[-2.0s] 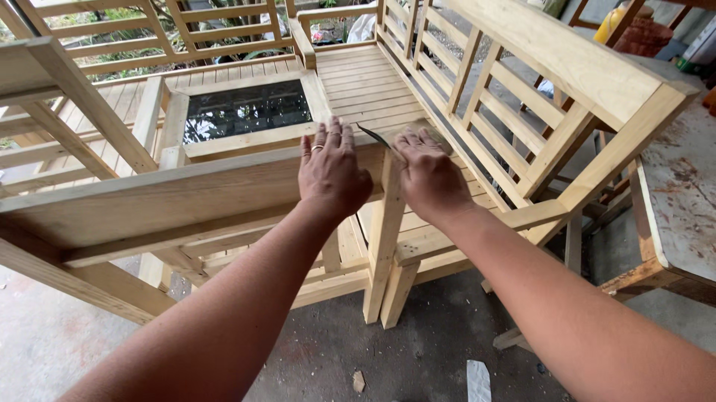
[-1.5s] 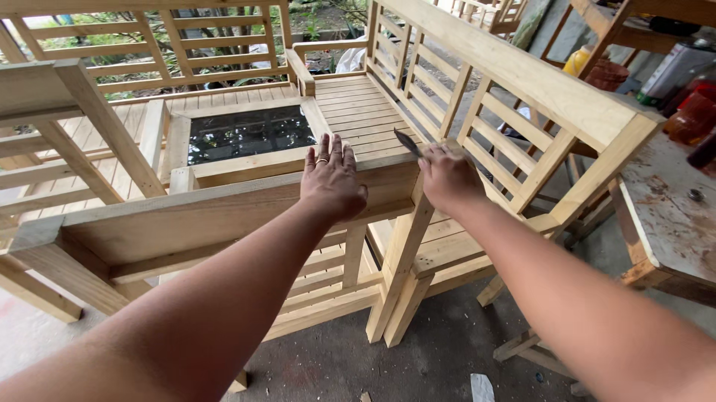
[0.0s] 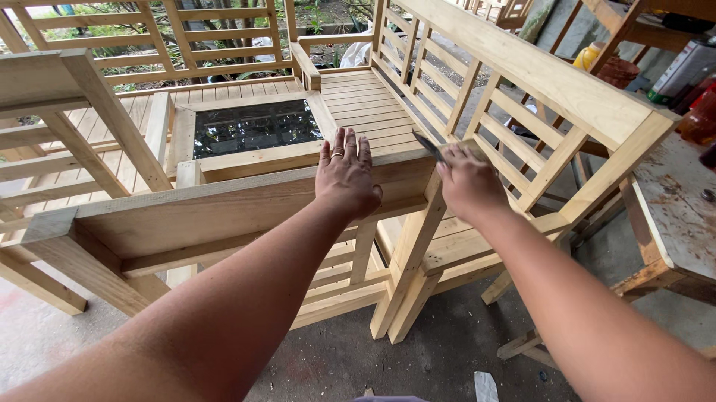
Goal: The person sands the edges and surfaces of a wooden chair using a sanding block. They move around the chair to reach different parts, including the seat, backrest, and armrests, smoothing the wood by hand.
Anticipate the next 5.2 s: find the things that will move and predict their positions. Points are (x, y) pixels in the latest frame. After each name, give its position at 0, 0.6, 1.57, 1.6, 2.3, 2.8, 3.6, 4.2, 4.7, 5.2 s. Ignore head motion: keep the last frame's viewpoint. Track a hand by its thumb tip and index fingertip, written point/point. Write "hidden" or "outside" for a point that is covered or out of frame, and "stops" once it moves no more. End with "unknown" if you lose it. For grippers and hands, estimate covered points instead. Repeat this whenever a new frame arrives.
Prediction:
dark sandpaper sheet: (445, 150) (443, 139) (442, 143) (439, 144) (283, 167) (255, 162) (275, 165) (268, 176) (279, 160) (150, 172)
left hand: (371, 185)/(362, 132) (367, 192)/(362, 133) (364, 181)/(357, 132) (364, 175)/(356, 128) (230, 135)/(217, 130) (224, 178)/(185, 155) (208, 226)/(165, 174) (161, 215)/(131, 162) (108, 218)/(83, 187) (113, 203)/(101, 190)
right hand: (440, 160)/(443, 146) (443, 151)/(447, 142) (431, 151)/(434, 146) (426, 151)/(430, 146) (296, 187)/(282, 172) (262, 174)/(259, 159) (269, 177)/(263, 175) (265, 190)/(273, 183) (266, 172)/(279, 172) (144, 184)/(175, 193)

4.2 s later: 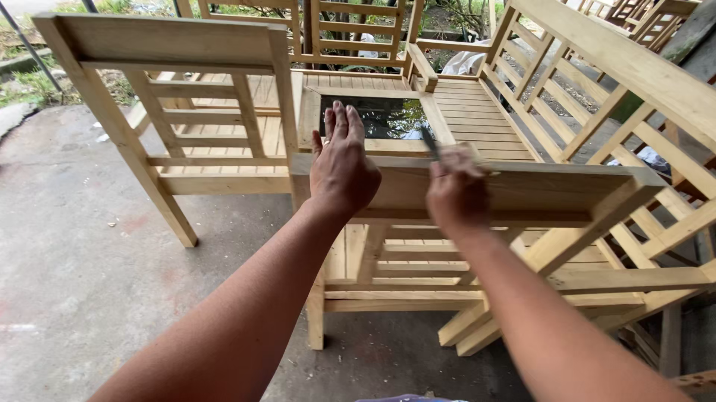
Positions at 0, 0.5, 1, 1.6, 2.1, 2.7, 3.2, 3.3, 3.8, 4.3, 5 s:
dark sandpaper sheet: (445, 151) (466, 138) (352, 120) (372, 117) (389, 137) (447, 148) (423, 129) (390, 125) (405, 133) (447, 132) (408, 144)
left hand: (353, 160)/(343, 107) (307, 150)/(290, 119) (316, 138)/(299, 126) (339, 128)/(325, 109) (350, 118)/(334, 93) (353, 120)/(335, 99) (371, 127)/(354, 105) (372, 134)/(357, 109) (369, 138)/(360, 112) (367, 141)/(360, 110) (367, 141)/(359, 106)
right hand: (439, 164)/(445, 159) (451, 147)/(458, 150) (349, 129)/(361, 144) (378, 134)/(393, 155) (383, 153)/(413, 147) (441, 153)/(462, 160) (422, 137)/(446, 150) (396, 136)/(419, 142) (402, 143)/(419, 133) (428, 142)/(443, 136) (410, 162)/(420, 145)

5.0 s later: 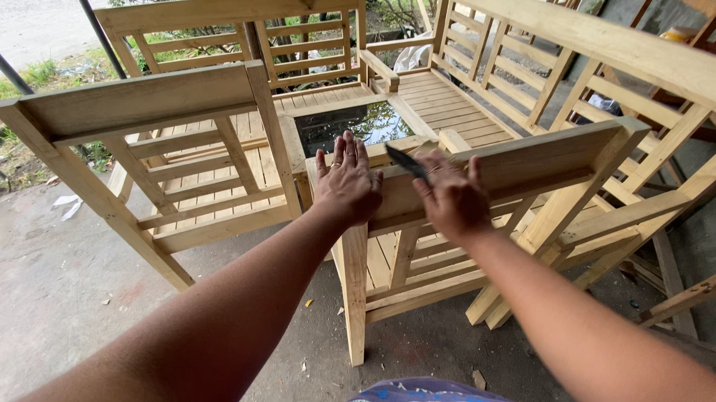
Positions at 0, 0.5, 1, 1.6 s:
dark sandpaper sheet: (414, 163) (457, 157) (462, 182) (537, 193)
left hand: (378, 170)/(357, 139) (381, 173)/(361, 139) (382, 172)/(361, 143) (501, 205)/(484, 163)
right hand: (422, 179)/(424, 161) (456, 178)/(459, 171) (398, 160)/(405, 159) (534, 209)/(527, 211)

